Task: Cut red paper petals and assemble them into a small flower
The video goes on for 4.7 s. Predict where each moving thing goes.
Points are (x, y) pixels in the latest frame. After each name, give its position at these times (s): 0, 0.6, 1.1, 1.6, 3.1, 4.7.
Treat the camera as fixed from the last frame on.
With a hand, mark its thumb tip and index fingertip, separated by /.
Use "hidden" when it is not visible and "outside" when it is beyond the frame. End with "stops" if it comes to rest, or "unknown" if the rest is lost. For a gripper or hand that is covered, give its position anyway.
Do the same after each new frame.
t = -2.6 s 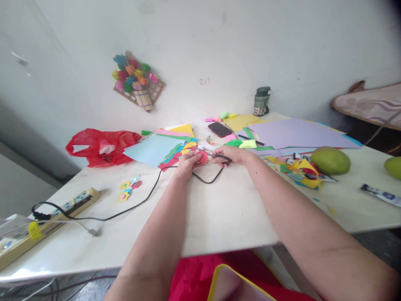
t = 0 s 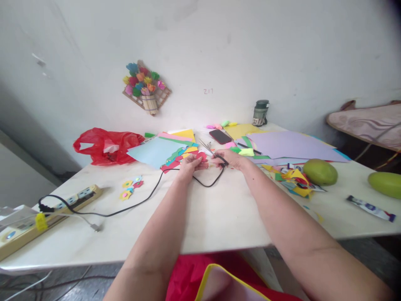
right hand: (209, 162)/(213, 160) (210, 165)/(212, 165) (210, 165)/(214, 164) (210, 159)/(211, 151) (208, 164)/(214, 166) unknown

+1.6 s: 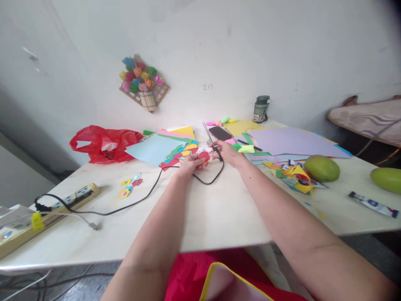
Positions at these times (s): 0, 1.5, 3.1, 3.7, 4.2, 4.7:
black-handled scissors: (214, 145) (213, 156) hidden (211, 157) stops
small red paper piece: (203, 157) (198, 153) stops
left hand: (207, 160)/(202, 163) (201, 152)/(196, 156) (198, 150)/(195, 153) stops
right hand: (210, 156)/(210, 148) (207, 161)/(213, 164) unknown

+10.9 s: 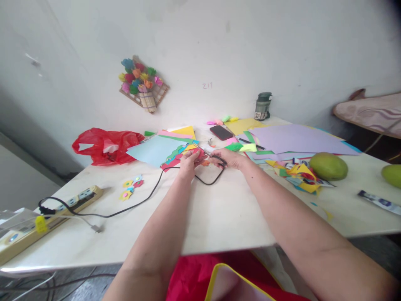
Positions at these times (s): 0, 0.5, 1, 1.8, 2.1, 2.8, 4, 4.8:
black-handled scissors: hidden (213, 156) (213, 156) (216, 149) (217, 145) stops
left hand: (201, 151)/(199, 153) (202, 151)/(199, 154) (202, 151)/(200, 155) (205, 152)/(201, 155) (206, 154)/(203, 157) (209, 157)/(206, 159) (209, 157)/(206, 159) (206, 155)/(203, 157)

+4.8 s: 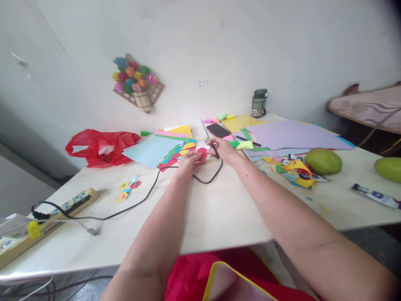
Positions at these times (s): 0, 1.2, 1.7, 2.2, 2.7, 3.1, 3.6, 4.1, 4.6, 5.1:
black-handled scissors: (211, 142) (213, 154) stops
left hand: (203, 154)/(199, 156) (200, 151)/(193, 156) stops
right hand: (208, 152)/(208, 145) (208, 161)/(214, 162) stops

